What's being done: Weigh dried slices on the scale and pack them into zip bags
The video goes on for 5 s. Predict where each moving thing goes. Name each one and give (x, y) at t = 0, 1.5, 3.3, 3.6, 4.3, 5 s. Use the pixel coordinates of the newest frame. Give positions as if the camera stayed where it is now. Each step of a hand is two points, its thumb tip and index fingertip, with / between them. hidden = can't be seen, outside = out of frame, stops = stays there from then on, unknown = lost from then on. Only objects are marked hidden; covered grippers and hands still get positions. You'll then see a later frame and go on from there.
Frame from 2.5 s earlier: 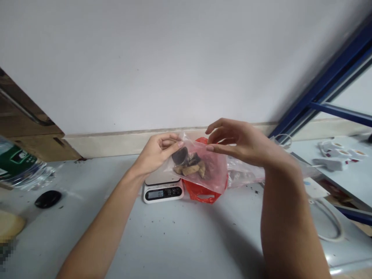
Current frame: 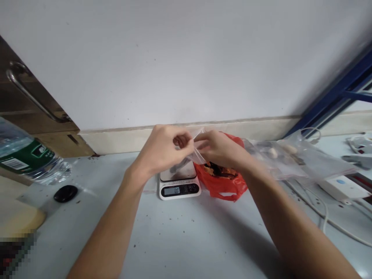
clear zip bag of dark and tan slices: (187, 151) (188, 130) (156, 177) stops
clear zip bag of pale slices: (302, 157) (302, 157) (302, 157) (318, 153) (221, 146) (193, 155)
left hand: (189, 141)/(191, 149) (162, 134)/(154, 125) (219, 145)/(215, 166) (246, 155)/(229, 174) (202, 121)/(188, 123) (192, 142)/(185, 142)
right hand: (195, 154)/(187, 153) (209, 128)/(212, 131) unknown

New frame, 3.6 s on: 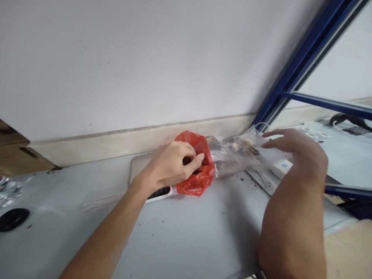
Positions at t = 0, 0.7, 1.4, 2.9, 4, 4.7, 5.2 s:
clear zip bag of pale slices: (255, 147) (167, 150) (147, 161) (163, 147) (180, 139) (178, 131) (152, 137)
left hand: (201, 155)/(188, 174) (156, 126)/(147, 128) (154, 146)/(149, 147) (153, 132)/(150, 125) (184, 141)/(181, 141) (173, 133)/(169, 124) (163, 122)/(163, 125)
right hand: (262, 138)/(262, 140) (178, 133)/(182, 130) (163, 156)/(174, 157) (198, 149)/(198, 148) (197, 151)/(200, 151) (195, 138)/(201, 138) (177, 147)/(188, 144)

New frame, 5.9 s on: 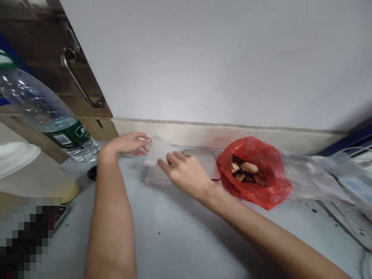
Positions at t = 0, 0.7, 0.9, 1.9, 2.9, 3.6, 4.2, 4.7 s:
clear zip bag of pale slices: (160, 153) (170, 167) (184, 170) stops
clear zip bag of black and cream slices: hidden hidden (328, 170) (361, 157) (248, 152) (241, 148) (267, 134) (288, 138)
right hand: (172, 165)/(163, 167) (168, 195)/(163, 193) (214, 177)/(200, 174) (358, 148)/(359, 143) (245, 153)/(250, 158) (244, 144)/(236, 141) (273, 156)/(249, 139) (281, 157)/(270, 149)

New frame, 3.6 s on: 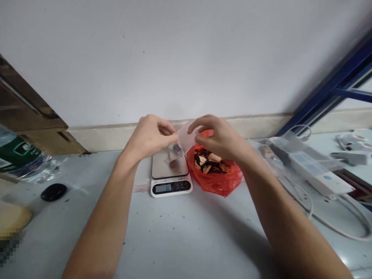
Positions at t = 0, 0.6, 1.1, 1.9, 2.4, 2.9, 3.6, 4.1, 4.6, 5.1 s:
clear zip bag of black and cream slices: (179, 146) (201, 129) (221, 130) (192, 123) (119, 160) (131, 174) (128, 171) stops
clear zip bag of brown slices: hidden hidden hidden hidden hidden hidden (258, 155) (259, 146) (220, 135) (181, 146)
left hand: (175, 137)/(177, 141) (180, 121)/(176, 112) (213, 124)/(213, 115) (172, 126)/(164, 113) (107, 152)/(103, 153) (139, 168)/(144, 157) (193, 148)/(200, 145) (209, 147)/(213, 149) (201, 118)/(193, 111) (171, 126)/(169, 121)
right hand: (197, 139)/(190, 138) (218, 147)/(202, 134) (230, 147)/(225, 140) (210, 128)/(218, 126) (132, 167)/(126, 171) (134, 192)/(128, 192) (242, 138)/(241, 136) (259, 135)/(259, 130) (223, 113)/(232, 97) (192, 148)/(204, 151)

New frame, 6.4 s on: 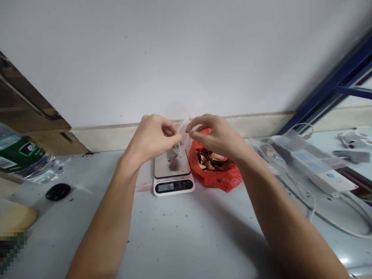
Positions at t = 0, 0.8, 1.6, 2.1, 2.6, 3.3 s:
clear zip bag of brown slices: (178, 144) (202, 130) (220, 120) (179, 114) (135, 126) (125, 175)
left hand: (175, 137)/(177, 143) (192, 118)/(182, 107) (213, 118)/(208, 103) (155, 104)/(149, 111) (115, 117)/(107, 122) (136, 156)/(141, 153)
right hand: (192, 136)/(188, 137) (230, 155)/(241, 161) (224, 144)/(225, 143) (199, 130)/(201, 110) (157, 140)/(168, 105) (138, 191)/(141, 194)

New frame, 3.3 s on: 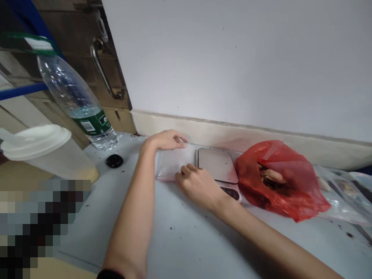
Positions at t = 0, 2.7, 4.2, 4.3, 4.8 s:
clear zip bag of brown slices: (174, 162) (213, 171) stops
clear zip bag of mixed dried slices: hidden outside (261, 158) (264, 159) (263, 162)
left hand: (184, 147)/(185, 145) (289, 137)/(283, 138) (275, 159)/(259, 161) (270, 157)/(260, 164) (263, 155)/(255, 167)
right hand: (181, 180)/(180, 183) outside (269, 152)/(275, 158) (268, 152)/(273, 158) (267, 156)/(271, 159)

